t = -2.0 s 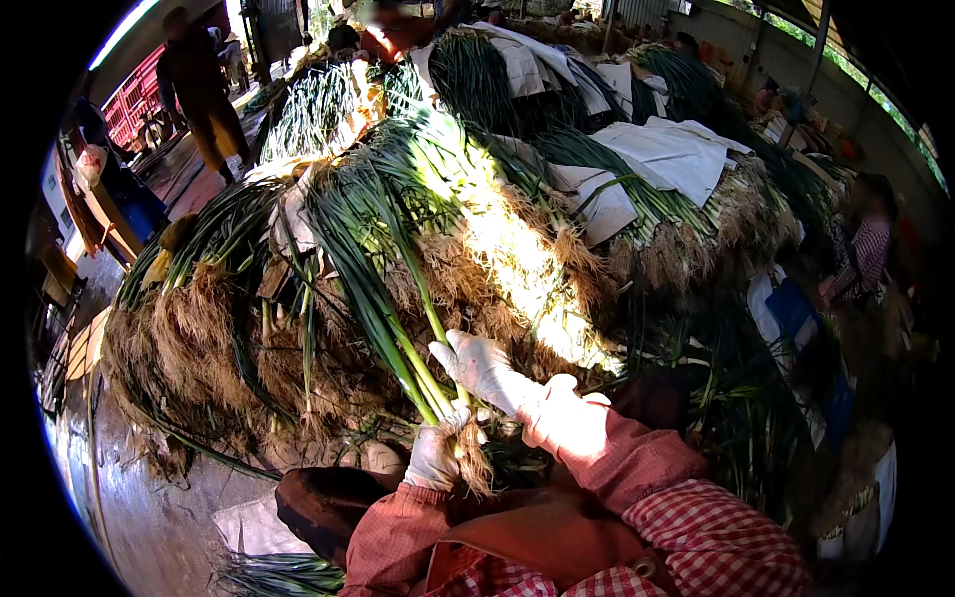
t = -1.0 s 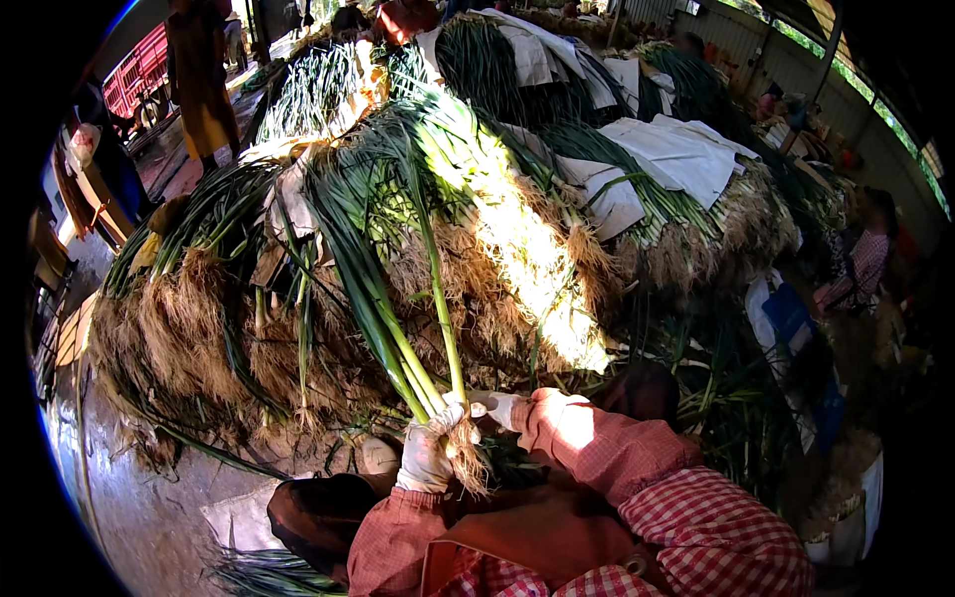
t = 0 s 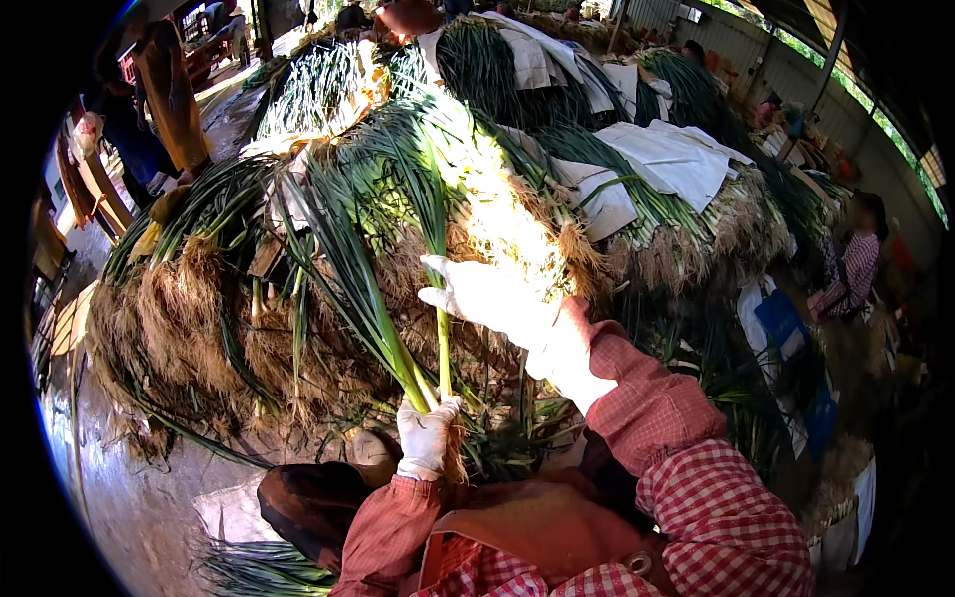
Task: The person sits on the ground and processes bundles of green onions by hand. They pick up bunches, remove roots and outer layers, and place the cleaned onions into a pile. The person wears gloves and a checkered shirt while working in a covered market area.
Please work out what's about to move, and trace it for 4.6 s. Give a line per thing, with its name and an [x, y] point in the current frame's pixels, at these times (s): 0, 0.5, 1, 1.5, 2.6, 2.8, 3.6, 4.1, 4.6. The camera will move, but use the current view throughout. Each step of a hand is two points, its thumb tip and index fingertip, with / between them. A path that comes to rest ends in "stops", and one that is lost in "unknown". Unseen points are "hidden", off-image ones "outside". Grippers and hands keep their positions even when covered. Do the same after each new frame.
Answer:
bunch of green onions: [388, 313] [384, 311] [388, 310] [399, 313] [366, 270] [352, 293] [366, 308] stops
left hand: [456, 400]/[438, 393] [458, 395]/[443, 394] [458, 406]/[461, 404] [451, 403]/[473, 393] [434, 364]/[445, 361] [417, 364]/[429, 355] [416, 376]/[425, 375] [407, 366]/[420, 357] [359, 366]/[398, 347]
right hand: [435, 297]/[441, 290] [458, 312]/[465, 314] [463, 334]/[459, 342] [472, 303]/[442, 324] [494, 227]/[492, 210] [441, 340]/[444, 338] [445, 374]/[459, 383] [416, 354]/[425, 357] [449, 467]/[456, 464]

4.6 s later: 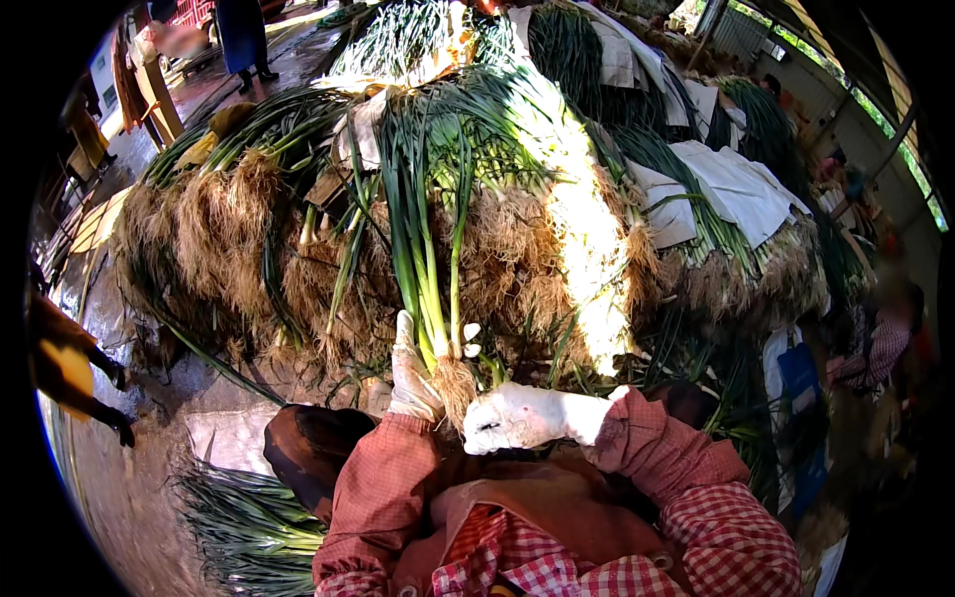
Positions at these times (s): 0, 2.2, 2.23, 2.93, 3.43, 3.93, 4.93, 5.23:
bunch of green onions: [421, 261] [390, 258] [391, 257] [398, 249] [398, 243] [385, 245] [386, 245] [406, 247]
left hand: [404, 318]/[447, 307] [445, 334]/[449, 323] [441, 333]/[446, 323] [471, 335]/[479, 328] [476, 342]/[492, 336] [462, 333]/[468, 328] [451, 331]/[459, 319] [468, 334]/[474, 327]
right hand: [476, 439]/[482, 436] [461, 324]/[462, 317] [466, 332]/[465, 326] [490, 327]/[482, 331] [532, 326]/[542, 295] [538, 394]/[539, 392] [506, 194]/[529, 197] [456, 302]/[473, 305]

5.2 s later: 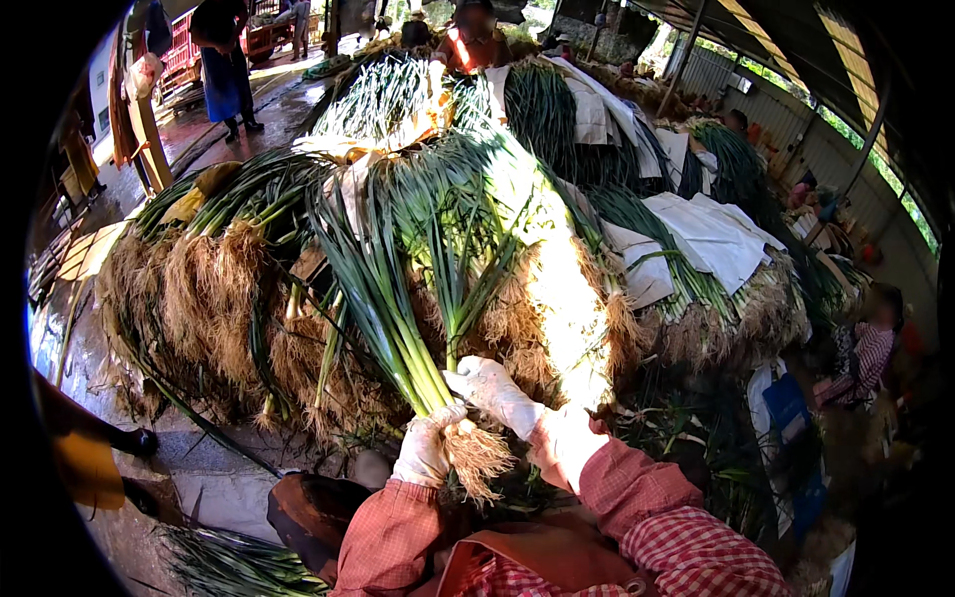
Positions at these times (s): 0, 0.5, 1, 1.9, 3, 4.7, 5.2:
bunch of green onions: [391, 328] [392, 340] [382, 341] [395, 353] [411, 337] [386, 351] [395, 353]
left hand: [455, 412]/[460, 405] [450, 422]/[456, 422] [426, 421]/[431, 414] [450, 428]/[456, 425] [436, 445]/[447, 434] [421, 431]/[430, 419] [396, 438]/[420, 422]
right hand: [442, 379]/[458, 381] [457, 391]/[464, 392] [485, 461]/[474, 460] [477, 403]/[475, 410] [523, 288]/[530, 295] [580, 350]/[568, 359] [441, 426]/[432, 429]

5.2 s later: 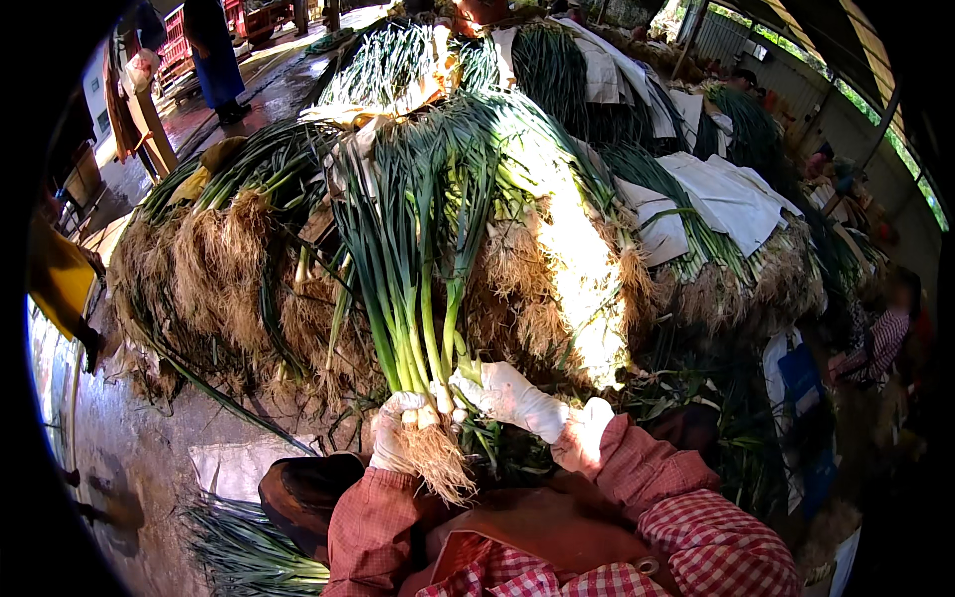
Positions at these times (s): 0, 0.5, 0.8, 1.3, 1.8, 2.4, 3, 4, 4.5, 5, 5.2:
bunch of green onions: [406, 306] [412, 301] [405, 308] [421, 315] [436, 340] [430, 338] [435, 335] [537, 327] [569, 282] [579, 282] [477, 307]
left hand: [407, 393]/[432, 377] [435, 396]/[456, 391] [429, 416]/[452, 410] [455, 409]/[466, 412] [460, 416]/[472, 412] [466, 406]/[482, 403] [477, 403]/[489, 406] [539, 416]/[553, 403] [450, 358]/[469, 354] [454, 385]/[438, 348] [310, 366]/[308, 331]
right hand: [453, 380]/[444, 384] [483, 298]/[490, 248] [525, 209]/[527, 206] [464, 382]/[466, 375] [481, 389]/[472, 388] [476, 433]/[474, 417] [506, 405]/[504, 408] [597, 363]/[546, 347] [508, 302]/[497, 284] [570, 277]/[544, 269] [652, 263]/[638, 253]

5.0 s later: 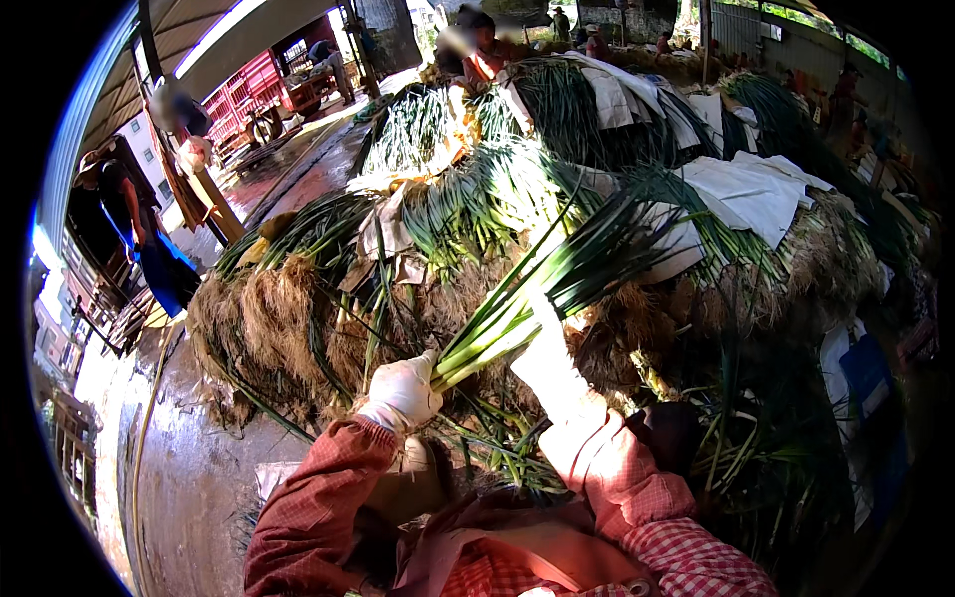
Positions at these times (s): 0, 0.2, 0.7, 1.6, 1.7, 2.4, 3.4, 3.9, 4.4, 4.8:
bunch of green onions: [530, 296] [433, 323] [241, 293] [336, 416] [334, 413] [138, 524] [302, 533] stops
long thin green onion: [269, 403] [269, 403] [269, 403] [269, 403] [269, 403] [269, 403] [269, 403] [274, 397] [286, 364] [419, 305]
left hand: [442, 392]/[432, 362] [321, 364]/[320, 340] [203, 430]/[203, 419] [341, 513]/[380, 503] [345, 512]/[383, 502] [162, 566]/[177, 552] [322, 512]/[317, 518] [314, 414]/[313, 432] [322, 342]/[335, 339] [332, 307]/[375, 285]
right hand: [536, 295]/[517, 290] [651, 273]/[634, 266] [632, 283]/[618, 280] [594, 249]/[583, 255] [567, 289]/[562, 283] [459, 356]/[466, 367] [494, 440]/[499, 446] [526, 459]/[536, 462] [394, 377]/[400, 370] [476, 297]/[474, 301]

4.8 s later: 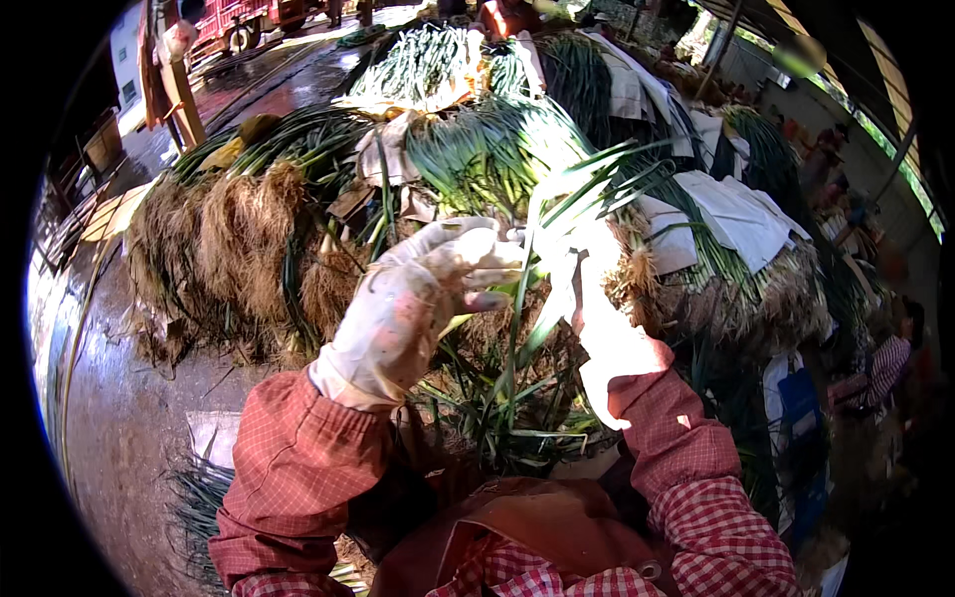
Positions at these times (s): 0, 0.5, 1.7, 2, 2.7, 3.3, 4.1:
long thin green onion: [545, 261] [752, 391] hidden hidden hidden hidden hidden
thick green onion with roots: hidden hidden [538, 228] [513, 219] [533, 246] [528, 247] [546, 252]
left hand: [456, 241]/[497, 223] [521, 290]/[536, 288] [535, 306]/[542, 304] [508, 312]/[520, 314] [513, 323]/[522, 317] [507, 327]/[518, 314] [534, 369]/[537, 369]
right hand: [545, 259]/[533, 261] [741, 429]/[748, 432] [566, 266]/[554, 271] [606, 199]/[603, 209] [533, 340]/[533, 338] [517, 318]/[506, 320] [546, 286]/[523, 297]

